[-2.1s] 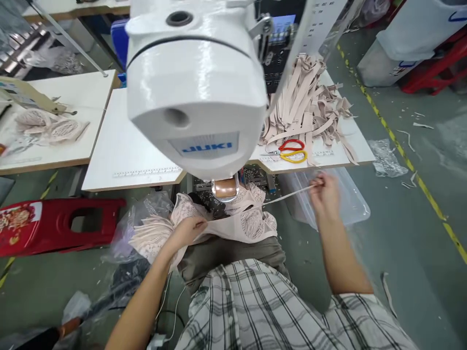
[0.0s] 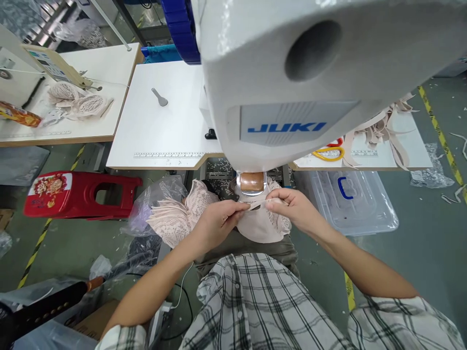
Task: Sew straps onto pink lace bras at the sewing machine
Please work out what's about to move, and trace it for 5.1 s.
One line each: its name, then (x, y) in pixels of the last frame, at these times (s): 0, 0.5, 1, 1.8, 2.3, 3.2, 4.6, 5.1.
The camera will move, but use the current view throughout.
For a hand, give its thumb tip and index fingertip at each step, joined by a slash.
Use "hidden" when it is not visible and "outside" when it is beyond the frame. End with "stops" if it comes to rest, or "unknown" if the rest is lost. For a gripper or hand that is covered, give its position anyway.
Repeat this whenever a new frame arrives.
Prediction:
pink lace bra: (263, 220) (265, 209) (266, 210) (262, 219) (265, 219) (266, 213) (265, 206) (270, 198)
pink bra strap: (261, 203) (249, 220) (253, 212) (261, 197) (265, 201) (266, 187) (262, 183) hidden
left hand: (242, 212)/(250, 212) (243, 217)/(249, 221) (250, 210)/(250, 212) (248, 205)/(252, 207) (254, 205)/(258, 208) (252, 192)/(248, 192) (241, 190)/(250, 182) (241, 188)/(249, 189)
right hand: (259, 208)/(260, 211) (250, 231)/(249, 235) (251, 222)/(247, 225) (264, 198)/(259, 204) (262, 204)/(258, 210) (259, 189)/(259, 196) (267, 183)/(258, 174) (267, 172)/(263, 175)

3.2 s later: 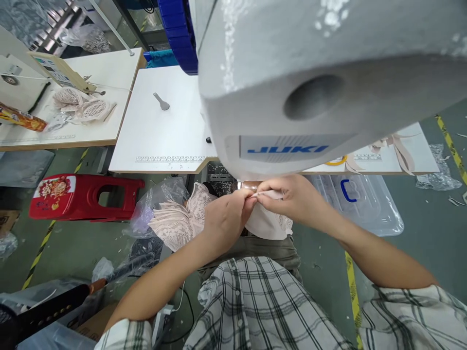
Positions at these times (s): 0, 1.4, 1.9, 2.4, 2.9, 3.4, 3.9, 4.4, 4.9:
pink lace bra: (267, 222) (266, 213) (271, 206) (273, 206) (272, 206) (265, 205) (223, 246) (245, 217) (244, 221)
pink bra strap: (267, 194) (263, 190) hidden hidden hidden hidden (214, 207) (232, 207) (233, 207)
left hand: (252, 200)/(249, 200) (241, 197)/(251, 189) (242, 195)/(250, 196) (244, 195)/(252, 194) (242, 194)/(249, 194) (237, 193)/(234, 190) (207, 214)/(209, 228) (225, 207)/(227, 215) (228, 210)/(234, 219)
right hand: (260, 196)/(259, 204) (268, 189)/(259, 181) (268, 178)/(264, 182) (262, 175)/(256, 177) (266, 176)/(256, 174) (267, 180)/(265, 173) (213, 246)/(212, 235) (226, 215)/(225, 217) (235, 208)/(233, 202)

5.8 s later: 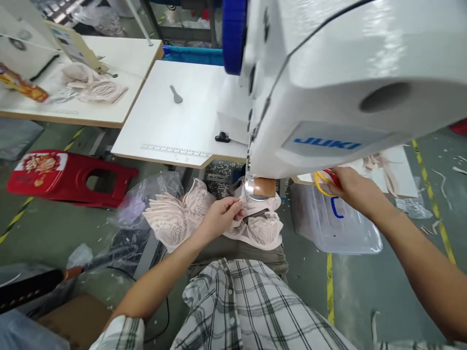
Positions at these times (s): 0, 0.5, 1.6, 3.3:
pink lace bra: (255, 224) (251, 222) (243, 218) (276, 218)
pink bra strap: (247, 208) (244, 202) (241, 200) (273, 189)
red and yellow scissors: (323, 181) (267, 227) (259, 226) (334, 173)
left hand: (242, 201)/(242, 215) (242, 200)/(245, 210) (238, 199)/(236, 213) (264, 200)/(260, 210)
right hand: (326, 186)/(327, 177) (266, 235)/(266, 220) (257, 229)/(255, 218) (278, 186)/(283, 190)

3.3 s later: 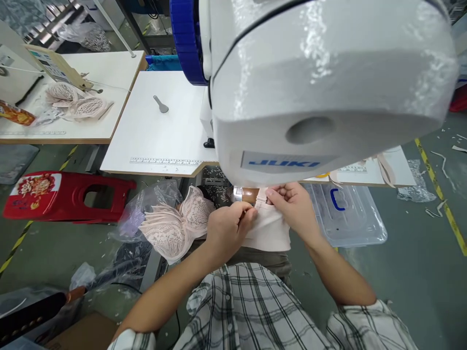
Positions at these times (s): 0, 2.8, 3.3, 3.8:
pink lace bra: (267, 227) (257, 208) (262, 209) (256, 213)
left hand: (253, 209)/(251, 219) (242, 191)/(239, 201) (243, 192)/(237, 211) (243, 196)/(243, 197)
right hand: (266, 193)/(272, 196) (262, 182)/(258, 181) (271, 175)/(266, 174) (267, 183)/(259, 185)

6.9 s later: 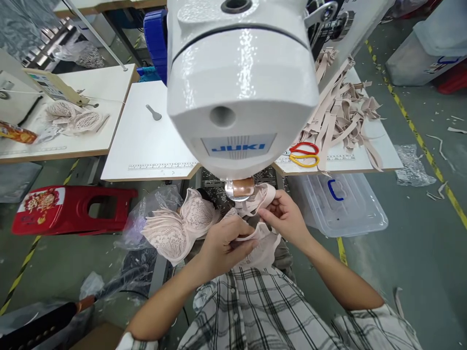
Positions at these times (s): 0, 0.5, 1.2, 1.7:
pink lace bra: (255, 239) (251, 239) (252, 240) (248, 229)
pink bra strap: (264, 198) (273, 195) (261, 200) (264, 199)
left hand: (254, 236)/(251, 235) (256, 226)/(237, 239) (257, 226)/(244, 237) (246, 217)/(234, 232)
right hand: (257, 210)/(261, 203) (276, 185)/(279, 182) (261, 199)/(259, 201) (267, 207)/(264, 212)

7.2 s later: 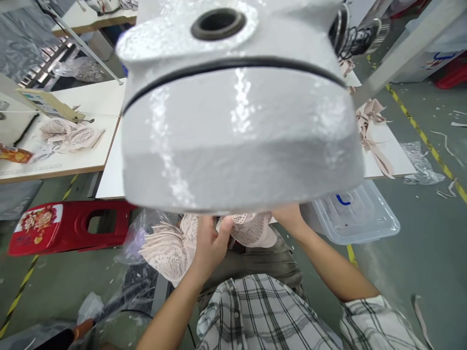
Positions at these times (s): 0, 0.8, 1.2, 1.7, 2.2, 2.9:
pink lace bra: (250, 228) (247, 225) (247, 225) (252, 260) (254, 236) (257, 247)
pink bra strap: hidden hidden hidden (203, 222) (154, 218) (239, 235)
left hand: (227, 215)/(227, 202) (221, 209)/(221, 203) (219, 206)/(219, 208) (197, 216)/(192, 236) (103, 206)/(101, 209) (242, 240)/(231, 256)
right hand: (259, 183)/(257, 182) (258, 205)/(261, 201) (263, 216)/(260, 210) (262, 254)/(264, 260) (290, 219)/(291, 213) (240, 240)/(243, 242)

